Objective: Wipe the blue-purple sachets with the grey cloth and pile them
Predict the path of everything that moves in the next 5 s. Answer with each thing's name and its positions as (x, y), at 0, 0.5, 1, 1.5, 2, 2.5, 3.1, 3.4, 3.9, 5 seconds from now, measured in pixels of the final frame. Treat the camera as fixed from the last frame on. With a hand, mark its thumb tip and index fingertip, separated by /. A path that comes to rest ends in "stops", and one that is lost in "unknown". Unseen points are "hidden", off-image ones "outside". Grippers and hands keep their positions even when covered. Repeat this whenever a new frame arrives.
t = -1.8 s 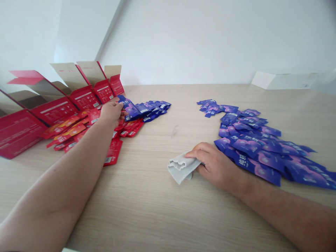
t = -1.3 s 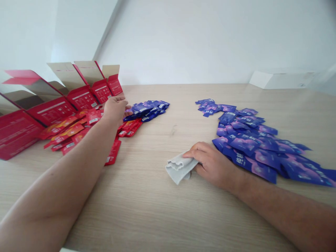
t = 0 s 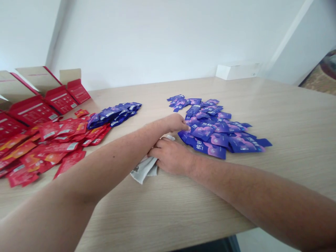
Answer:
grey cloth: (145, 168) (144, 169) (142, 159) (144, 160) (141, 161) (133, 179) (136, 173) (132, 185) (134, 176) (132, 184)
blue-purple sachet: (187, 136) (165, 125) (135, 161) (141, 173) (143, 171) (140, 163) (142, 159) (138, 165) stops
left hand: (191, 130)/(185, 131) (164, 123)/(161, 125) (136, 154)/(136, 154) (144, 153)/(141, 158) (144, 150)/(143, 155) stops
right hand: (157, 159)/(149, 157) (156, 161)/(147, 159) (157, 153)/(147, 150) (154, 154)/(145, 152) (149, 159)/(140, 158) (145, 168)/(137, 167) (147, 166)/(139, 164) (145, 172)/(136, 171) (147, 167)/(138, 166) (146, 171)/(136, 171)

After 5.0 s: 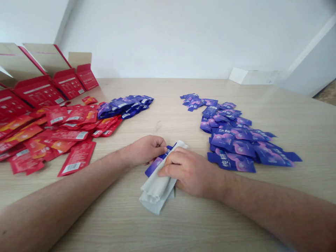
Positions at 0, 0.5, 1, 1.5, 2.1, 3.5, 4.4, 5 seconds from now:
grey cloth: (158, 188) (159, 178) (163, 167) (160, 175) (160, 179) (164, 168) stops
blue-purple sachet: (156, 165) (158, 160) (163, 170) (162, 158) (157, 162) (161, 171) (160, 172) (160, 174)
right hand: (172, 174)/(162, 172) (173, 169)/(164, 166) (175, 164)/(165, 161) (174, 167)/(165, 164) (174, 169)/(165, 166) (176, 164)/(167, 161) (177, 161)/(167, 157) (178, 158)/(168, 155)

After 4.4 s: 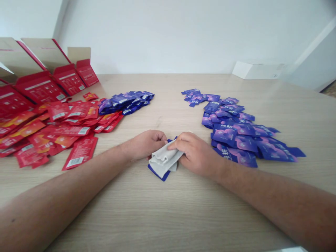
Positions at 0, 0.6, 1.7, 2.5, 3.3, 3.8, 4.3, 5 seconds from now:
grey cloth: (165, 160) (165, 160) (153, 183) (165, 178) (162, 163) (170, 154) (163, 166) (174, 138)
blue-purple sachet: (161, 167) (161, 168) (160, 155) (161, 154) (165, 163) (160, 167) (160, 154) (146, 146)
left hand: (170, 144)/(166, 149) (170, 146)/(167, 150) (170, 143)/(165, 148) (169, 141)/(166, 145) (170, 144)/(166, 148) (171, 146)/(167, 149) (169, 144)/(165, 149) (152, 132)/(148, 135)
right hand: (178, 155)/(168, 152) (179, 152)/(168, 149) (168, 173)/(158, 170) (174, 170)/(166, 167) (174, 158)/(164, 154) (180, 151)/(170, 148) (176, 159)/(166, 156) (187, 138)/(177, 134)

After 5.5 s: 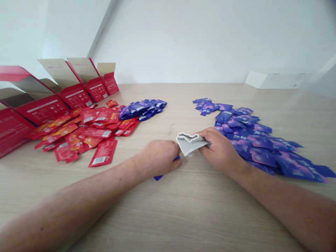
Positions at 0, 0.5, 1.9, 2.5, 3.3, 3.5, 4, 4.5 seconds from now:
grey cloth: (190, 143) (189, 145) (177, 178) (178, 168) (176, 175) (174, 181) (176, 185) (178, 169)
blue-purple sachet: (165, 168) (165, 170) (174, 162) (179, 166) (176, 157) (174, 159) (173, 162) (178, 166)
left hand: (182, 162)/(177, 155) (179, 166)/(174, 156) (185, 151)/(179, 155) stops
right hand: (199, 144)/(194, 140) (199, 145)/(191, 140) (189, 169)/(180, 167) (190, 166)/(181, 162) (188, 170)/(180, 166) (186, 173)/(178, 170) (187, 176)/(179, 172) (191, 165)/(182, 162)

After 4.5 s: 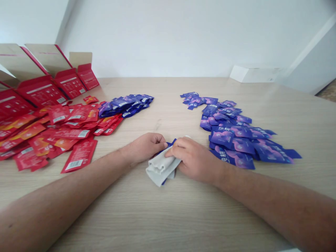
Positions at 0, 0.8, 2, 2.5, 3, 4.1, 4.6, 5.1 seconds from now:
grey cloth: (162, 167) (162, 173) (160, 176) (161, 173) (162, 173) (173, 163) (172, 157) (165, 171)
blue-purple sachet: (164, 162) (161, 155) (123, 112) (105, 96) (109, 107) stops
bunch of blue-purple sachets: (192, 99) (192, 99) (192, 99) (192, 99) (192, 99) (197, 98) (197, 104) (198, 122)
left hand: (171, 146)/(165, 151) (170, 146)/(165, 151) (121, 101)/(117, 104) (99, 91)/(96, 92) (101, 95)/(100, 97) (208, 93)/(203, 88) (208, 102)/(204, 98) (215, 123)/(211, 114)
right hand: (176, 161)/(166, 158) (175, 165)/(166, 162) (174, 165)/(162, 163) (173, 164)/(161, 162) (174, 164)/(164, 161) (178, 162)/(173, 153) (177, 159)/(172, 153) (176, 164)/(168, 158)

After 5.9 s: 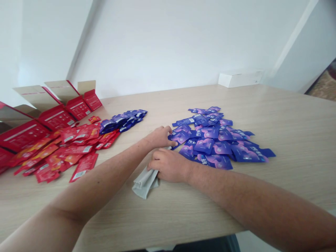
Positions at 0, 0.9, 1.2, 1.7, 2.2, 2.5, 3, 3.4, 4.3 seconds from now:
grey cloth: (145, 181) (142, 186) (140, 169) (142, 172) (143, 174) (138, 185) (146, 166) (143, 176) (143, 180)
blue-purple sachet: (171, 143) (146, 147) (131, 170) (142, 162) (140, 164) (140, 165) (140, 170) (143, 159) (139, 168)
left hand: (177, 145)/(172, 133) (148, 142)/(144, 145) (143, 160)/(142, 163) (147, 161)/(146, 164) (147, 162)/(144, 165) stops
right hand: (155, 173)/(149, 170) (152, 175)/(144, 174) (148, 164)/(142, 163) (152, 167)/(144, 165) (152, 167)/(146, 166) (148, 172)/(143, 172) (152, 164)/(146, 164) (151, 168)/(144, 169) (149, 171)/(145, 172)

